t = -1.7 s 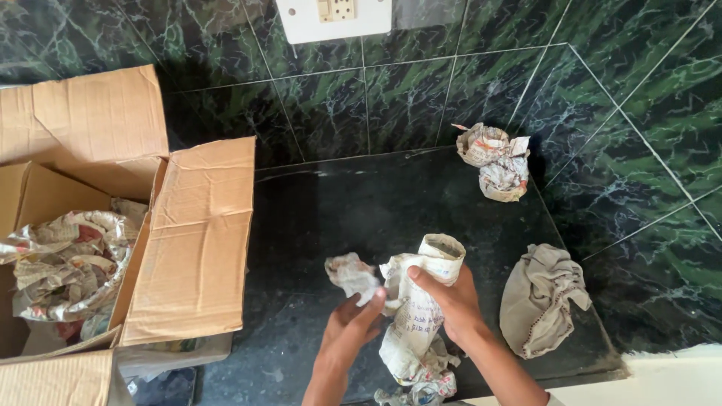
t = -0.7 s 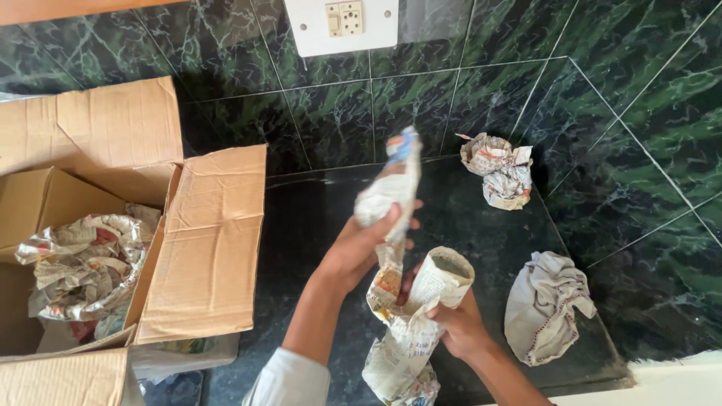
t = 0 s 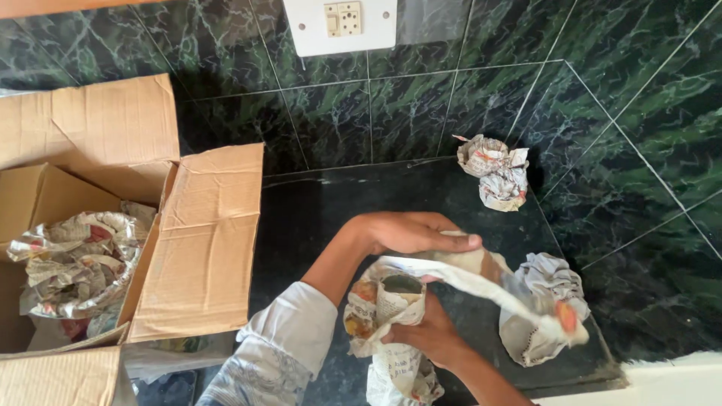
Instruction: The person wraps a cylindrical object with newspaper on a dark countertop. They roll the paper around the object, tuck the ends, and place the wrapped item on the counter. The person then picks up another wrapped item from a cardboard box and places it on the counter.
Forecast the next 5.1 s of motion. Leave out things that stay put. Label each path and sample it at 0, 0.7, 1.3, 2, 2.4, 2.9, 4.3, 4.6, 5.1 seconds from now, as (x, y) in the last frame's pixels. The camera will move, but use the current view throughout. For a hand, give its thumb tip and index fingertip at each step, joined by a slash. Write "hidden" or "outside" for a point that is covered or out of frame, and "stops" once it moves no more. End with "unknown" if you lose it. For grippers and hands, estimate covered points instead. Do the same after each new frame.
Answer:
cylindrical object wrapped in newspaper: (397, 318) (408, 297) (389, 287) (388, 286) (371, 294) (361, 295) (359, 289) (369, 292) (389, 297)
left hand: (481, 245)/(452, 278) (421, 295)/(416, 246) (392, 253)/(367, 250) (371, 253)/(381, 240) (371, 268)/(363, 253) (363, 254)/(351, 257) (325, 250)/(329, 263) (334, 261)/(329, 264) (349, 261)/(367, 247)
right hand: (387, 340)/(398, 284) (414, 275)/(420, 241) (381, 299)/(398, 262) (375, 302)/(396, 249) (369, 303)/(395, 239) (361, 303)/(382, 234) (347, 304)/(385, 254) (354, 292)/(385, 254) (411, 265)/(385, 255)

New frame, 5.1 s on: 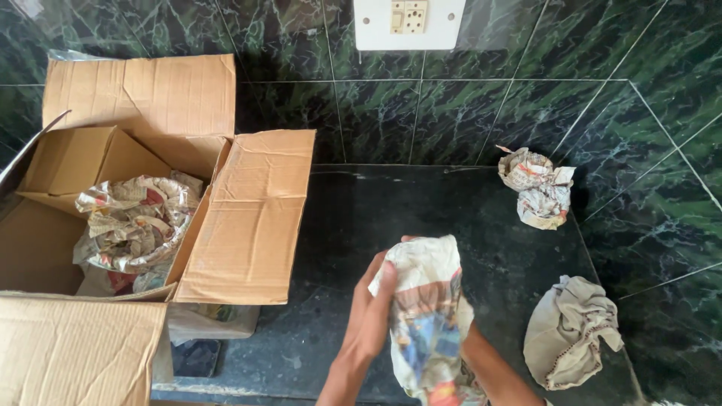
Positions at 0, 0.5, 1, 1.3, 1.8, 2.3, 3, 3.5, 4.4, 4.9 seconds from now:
cylindrical object wrapped in newspaper: (422, 302) (409, 302) (405, 320) (396, 330) (380, 339) (395, 343) (384, 327) (388, 311) (355, 283) (391, 301)
left hand: (391, 261)/(407, 250) (399, 282)/(414, 286) (396, 304)/(408, 302) (387, 311)/(398, 307) (374, 297)/(401, 318) (401, 322)/(404, 311) (382, 304)/(396, 306) (358, 244)/(380, 255) (339, 254)/(341, 252) (382, 274)/(394, 264)
right hand: (446, 273)/(418, 259) (422, 289)/(406, 285) (428, 254)/(419, 248) (394, 300)/(390, 282) (400, 342)/(400, 331) (413, 287)/(424, 258) (365, 372)/(392, 296) (384, 345)/(395, 286) (464, 306)/(464, 306) (451, 277)/(433, 280)

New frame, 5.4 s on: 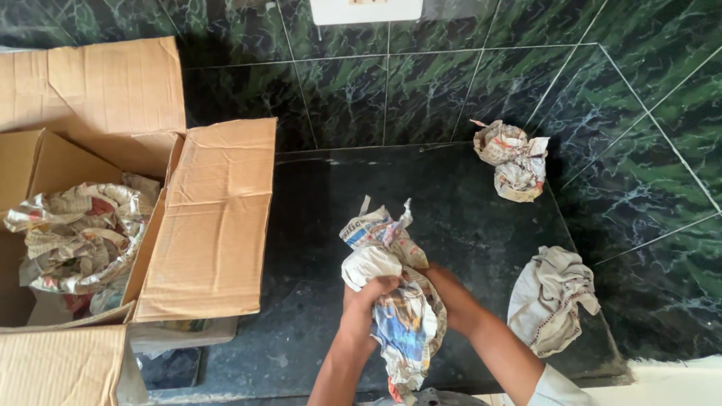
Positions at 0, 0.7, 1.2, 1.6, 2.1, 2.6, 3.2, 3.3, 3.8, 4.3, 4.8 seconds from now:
cylindrical object wrapped in newspaper: (393, 300) (381, 291) (370, 269) (389, 271) (404, 260) (397, 290) (391, 300) stops
left hand: (390, 283)/(392, 264) (378, 258)/(384, 252) (345, 246)/(356, 243) (357, 246)/(382, 239) (357, 255)/(389, 243) (381, 308)/(388, 287) (393, 350)/(385, 310) (383, 335)/(365, 298) (401, 322)/(374, 290) (397, 322)/(367, 291) (396, 321)/(367, 292)
right hand: (412, 270)/(395, 269) (423, 259)/(403, 266) (411, 328)/(445, 260) (396, 326)/(433, 234) (410, 271)/(436, 236) (406, 296)/(406, 249) (445, 270)/(431, 245) (434, 273)/(425, 261) (437, 278)/(430, 294) (427, 289)/(429, 264) (407, 302)/(411, 302)

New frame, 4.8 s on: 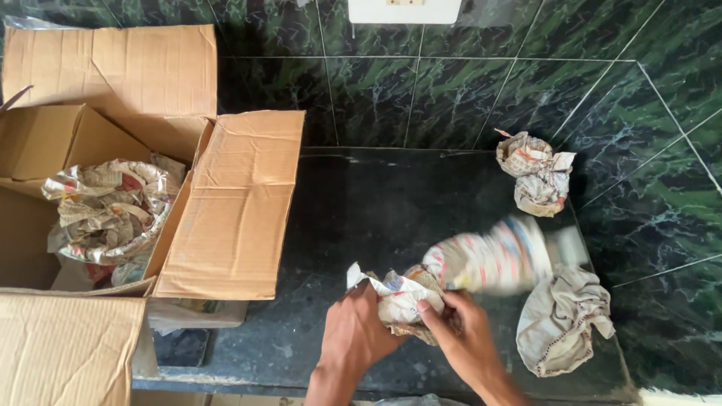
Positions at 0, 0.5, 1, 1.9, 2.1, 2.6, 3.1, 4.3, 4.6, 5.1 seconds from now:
cylindrical object wrapped in newspaper: (408, 302) (403, 303) (408, 304) (425, 273) (430, 271) (426, 299) (431, 298) (423, 295) stops
left hand: (408, 326)/(381, 295) (400, 327)/(373, 293) (400, 321)/(378, 294) (424, 293)/(401, 269) (427, 292)/(406, 266) (416, 316)/(399, 291) (422, 316)/(403, 286) (422, 318)/(410, 285) (417, 324)/(398, 291) (419, 315)/(398, 291)
right hand: (421, 308)/(425, 308) (481, 289)/(478, 282) (427, 310)/(429, 299) (485, 270)/(500, 246) (451, 270)/(455, 241) (444, 291)/(438, 295) (485, 272)/(490, 240) (439, 307)/(443, 284) (430, 315)/(427, 298) (421, 311)/(413, 295)

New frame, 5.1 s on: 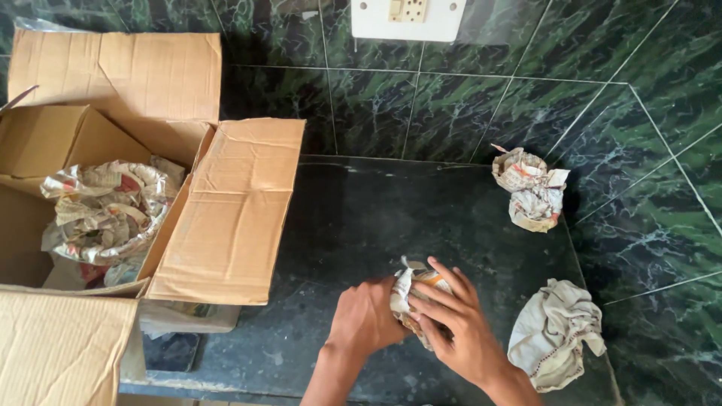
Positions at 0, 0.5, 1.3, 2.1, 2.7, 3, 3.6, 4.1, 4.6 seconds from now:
cylindrical object wrapped in newspaper: (415, 300) (399, 273) (427, 274) (437, 284) (431, 289) (430, 307) (427, 298) (436, 278) (456, 278)
left hand: (415, 319)/(395, 294) (419, 290)/(402, 269) (365, 250)/(423, 257) (419, 275)/(425, 272) (422, 278)/(420, 283) (426, 291)/(422, 292) (425, 287)/(423, 282) (435, 281)/(427, 263) (418, 262)/(418, 254)
right hand: (417, 315)/(410, 298) (470, 301)/(474, 277) (448, 289)/(451, 272) (476, 267)/(496, 254) (448, 297)/(461, 259) (452, 301)/(446, 288) (454, 292)/(451, 274) (462, 277)/(479, 246) (481, 272)/(463, 257)

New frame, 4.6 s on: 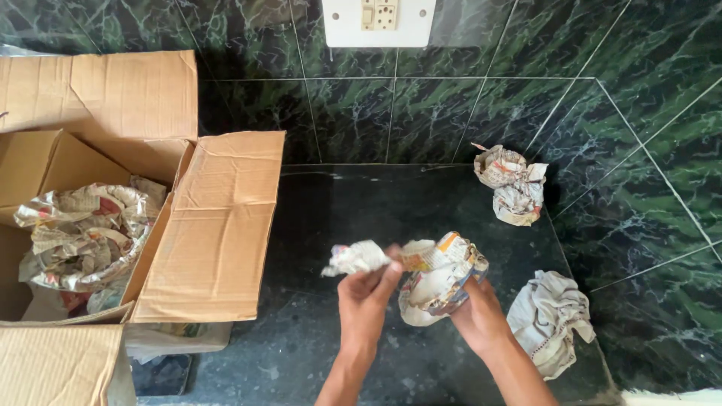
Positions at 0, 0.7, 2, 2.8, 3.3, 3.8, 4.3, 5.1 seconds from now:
cylindrical object wrapped in newspaper: (438, 280) (448, 280) (438, 284) (441, 274) (437, 276) (435, 277) (426, 284) (395, 286)
left hand: (399, 268)/(399, 259) (419, 290)/(419, 282) (413, 280)/(410, 278) (440, 299)/(423, 280) (412, 269)/(401, 260) (420, 273)/(411, 270) (400, 259)/(402, 246) (360, 261)/(403, 252)
right hand: (462, 272)/(445, 259) (472, 265)/(440, 254) (454, 274)/(439, 263) (443, 272)/(443, 258) (435, 272)/(437, 255) (431, 272)/(436, 254) (418, 281)/(423, 256) (437, 291)/(443, 246)

